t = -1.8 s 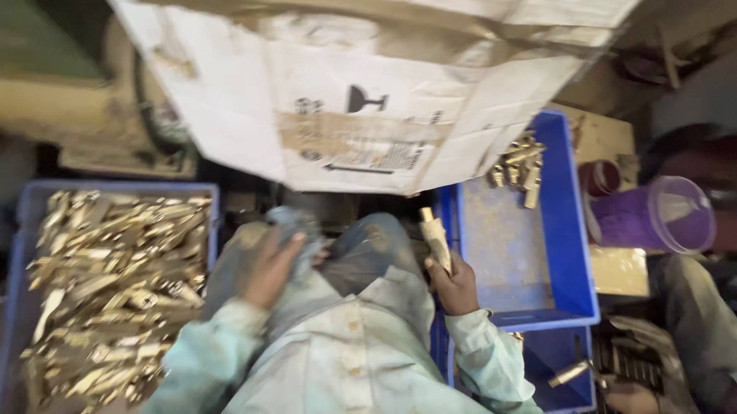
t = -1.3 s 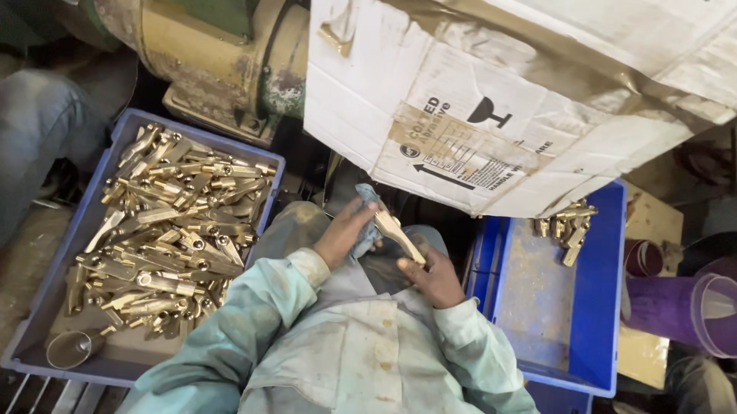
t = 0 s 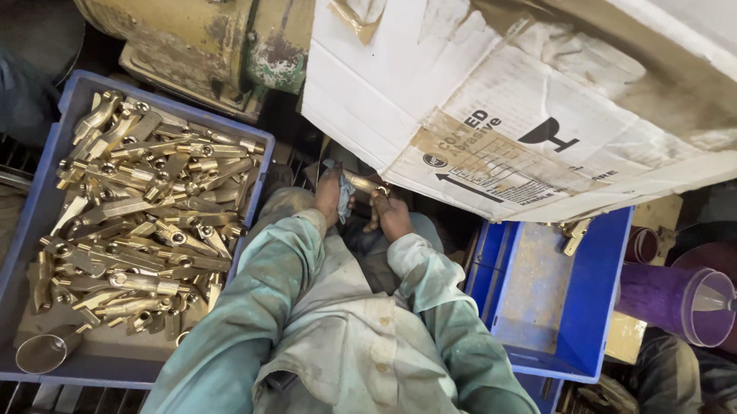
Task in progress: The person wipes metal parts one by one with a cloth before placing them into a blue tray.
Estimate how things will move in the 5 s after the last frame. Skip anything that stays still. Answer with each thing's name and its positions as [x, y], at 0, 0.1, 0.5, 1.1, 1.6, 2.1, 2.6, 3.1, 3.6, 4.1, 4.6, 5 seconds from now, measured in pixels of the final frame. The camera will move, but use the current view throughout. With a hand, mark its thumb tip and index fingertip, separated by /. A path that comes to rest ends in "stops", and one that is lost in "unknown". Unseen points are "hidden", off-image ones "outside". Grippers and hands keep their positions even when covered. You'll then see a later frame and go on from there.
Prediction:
blue cloth rag: [343, 193] [342, 193] [338, 192] [345, 197] [357, 199] [362, 200] [351, 238] [364, 244] [369, 216] [359, 201] [352, 198] [341, 194]
brass handle part: [364, 184] [362, 183] [359, 181] [364, 184] [377, 189] [386, 191] [415, 254] [420, 268] [405, 224] [386, 192] [375, 187] [363, 183]
left hand: [337, 167]/[347, 178] [335, 166]/[343, 177] [328, 163]/[339, 176] [335, 166]/[344, 178] [350, 168]/[361, 181] [352, 164]/[370, 187] [359, 240]/[371, 218] [376, 258]/[394, 233] [374, 189]/[386, 197] [352, 165]/[365, 183] [345, 165]/[355, 181] [333, 165]/[344, 176]
right hand: [375, 193]/[370, 205] [373, 193]/[369, 201] [369, 189]/[367, 196] [374, 195]/[371, 200] [387, 196]/[383, 208] [396, 199]/[389, 211] [447, 276]/[446, 248] [446, 296]/[445, 268] [424, 245]/[409, 244] [390, 202]/[388, 211] [380, 196]/[378, 201] [369, 191]/[367, 199]

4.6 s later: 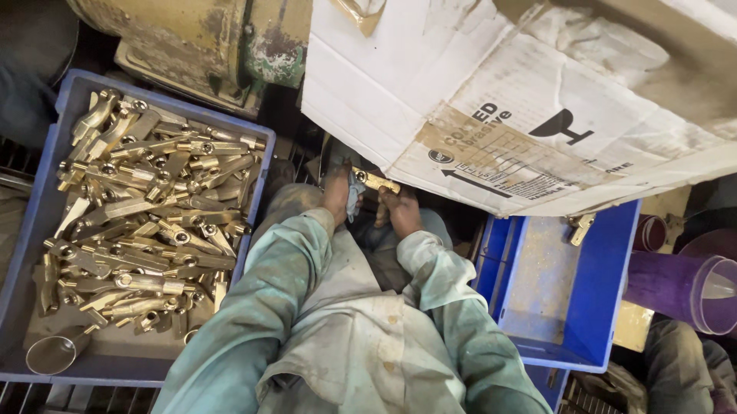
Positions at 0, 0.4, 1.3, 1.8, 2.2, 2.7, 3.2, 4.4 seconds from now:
blue cloth rag: [354, 194] [342, 190] [354, 194] [362, 197] [362, 197] [369, 237] [312, 230] [291, 194]
brass handle part: [377, 182] [365, 178] [374, 181] [383, 184] [386, 187] [423, 238] [367, 242] hidden
left hand: [345, 160]/[357, 177] [333, 161]/[344, 171] [343, 164]/[354, 175] [349, 162]/[364, 178] [349, 157]/[367, 180] [374, 231]/[383, 213] [324, 234]/[326, 216] [310, 211]/[296, 197]
right hand: [382, 191]/[380, 197] [371, 187]/[369, 195] [379, 187]/[378, 196] [387, 193]/[384, 203] [389, 191]/[387, 204] [445, 256]/[443, 241] [406, 272]/[402, 245] [552, 194]/[553, 198]

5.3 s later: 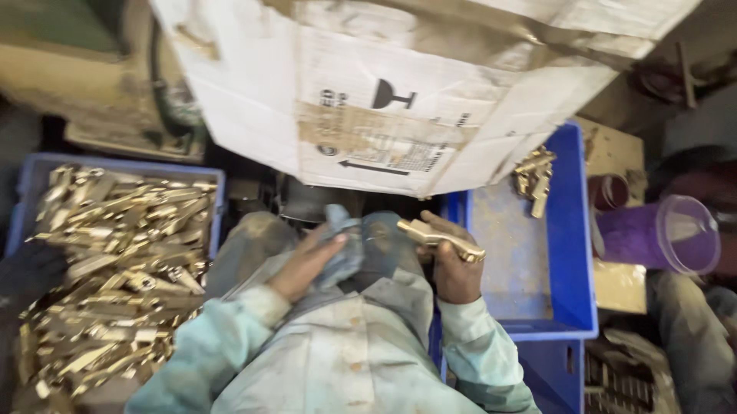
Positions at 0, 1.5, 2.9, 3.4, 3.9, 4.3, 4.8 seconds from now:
blue cloth rag: [341, 244] [301, 217] [300, 215] [308, 215] [308, 220] [275, 235] [285, 227]
brass handle part: [441, 239] [315, 201] [312, 199] [321, 199] [325, 199] [322, 233] [330, 246]
left hand: [337, 238]/[343, 228] [288, 188]/[300, 199] [283, 192]/[296, 198] [290, 185]/[308, 196] [286, 184]/[307, 192] [266, 237]/[289, 212] [290, 233]/[305, 215]
right hand: [444, 241]/[434, 218] [321, 206]/[322, 220] [315, 203]/[317, 214] [325, 204]/[325, 218] [333, 211]/[333, 214] [350, 250]/[348, 222] [365, 235]/[349, 261]

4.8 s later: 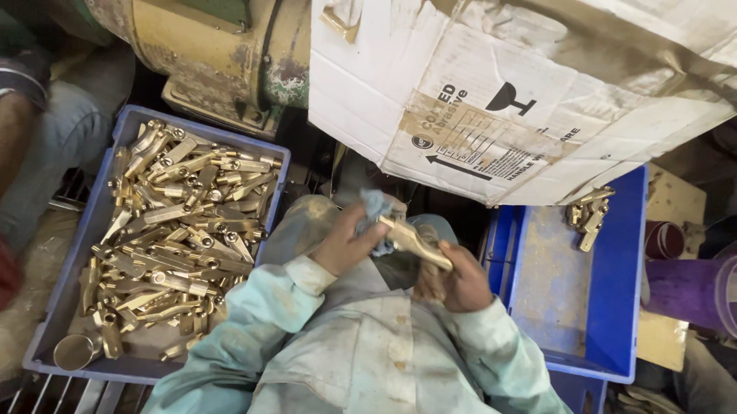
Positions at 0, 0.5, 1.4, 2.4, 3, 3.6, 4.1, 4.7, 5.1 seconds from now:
blue cloth rag: [377, 215] [366, 208] [359, 205] [354, 202] [366, 208] [368, 209] [363, 220] [351, 232] [293, 224]
brass handle part: [415, 243] [392, 198] [377, 190] [371, 187] [383, 194] [388, 195] [406, 218] [400, 245] [349, 251]
left hand: [384, 221]/[395, 207] [361, 173]/[375, 188] [349, 175]/[359, 186] [341, 173]/[352, 180] [354, 178]/[366, 183] [355, 173]/[373, 188] [361, 208]/[374, 201] [351, 226]/[373, 217] [314, 236]/[324, 226]
right hand: [450, 239]/[427, 261] [400, 208]/[398, 217] [384, 195]/[382, 209] [377, 192]/[377, 203] [388, 198]/[386, 211] [392, 199]/[390, 213] [426, 233]/[425, 219] [418, 269]/[425, 248] [393, 280]/[393, 249]

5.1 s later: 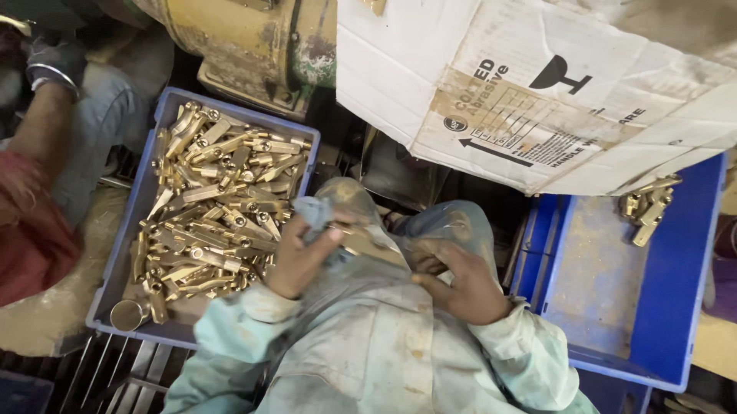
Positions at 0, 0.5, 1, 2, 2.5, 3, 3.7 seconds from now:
blue cloth rag: [313, 217] [190, 251] [178, 256] [379, 191] [385, 194] [346, 198] hidden
brass handle part: [371, 247] [218, 257] [204, 278] [403, 178] [411, 183] [386, 199] hidden
left hand: [335, 231]/[345, 219] [193, 228]/[204, 222] [193, 241]/[202, 235] [377, 160]/[386, 173] [378, 157]/[392, 167] [346, 189]/[357, 183] [339, 199]/[329, 177]
right hand: [417, 280]/[418, 246] [452, 256]/[450, 243] [463, 251]/[459, 243] [407, 182]/[410, 179] [415, 191]/[418, 185] [420, 227]/[430, 191] [547, 244]/[547, 235]

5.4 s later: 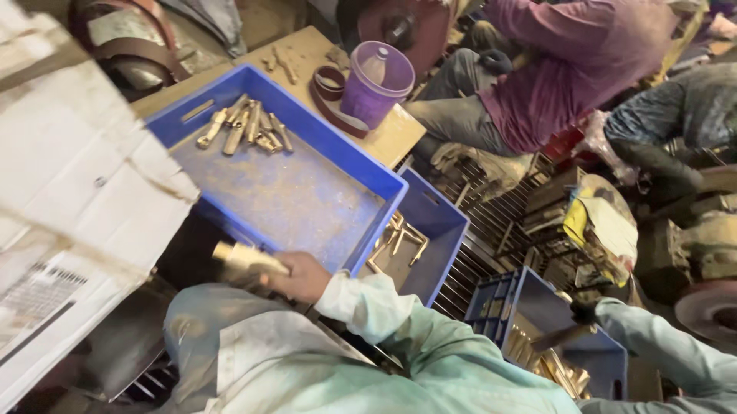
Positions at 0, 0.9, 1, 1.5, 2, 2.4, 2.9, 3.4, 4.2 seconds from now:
blue cloth rag: hidden outside outside outside outside outside outside [84, 413] outside
brass handle part: [250, 259] [106, 396] [100, 388] [108, 358] [101, 363] [95, 371] [94, 371] [110, 355] [96, 372]
left hand: [123, 387]/[96, 375] outside outside outside/[62, 404] outside outside outside outside/[58, 405] outside
right hand: [260, 280]/[259, 271] outside outside [71, 406]/[97, 403] [66, 406]/[84, 407] [65, 408]/[71, 408] [65, 405]/[73, 406] [75, 398]/[80, 401] outside

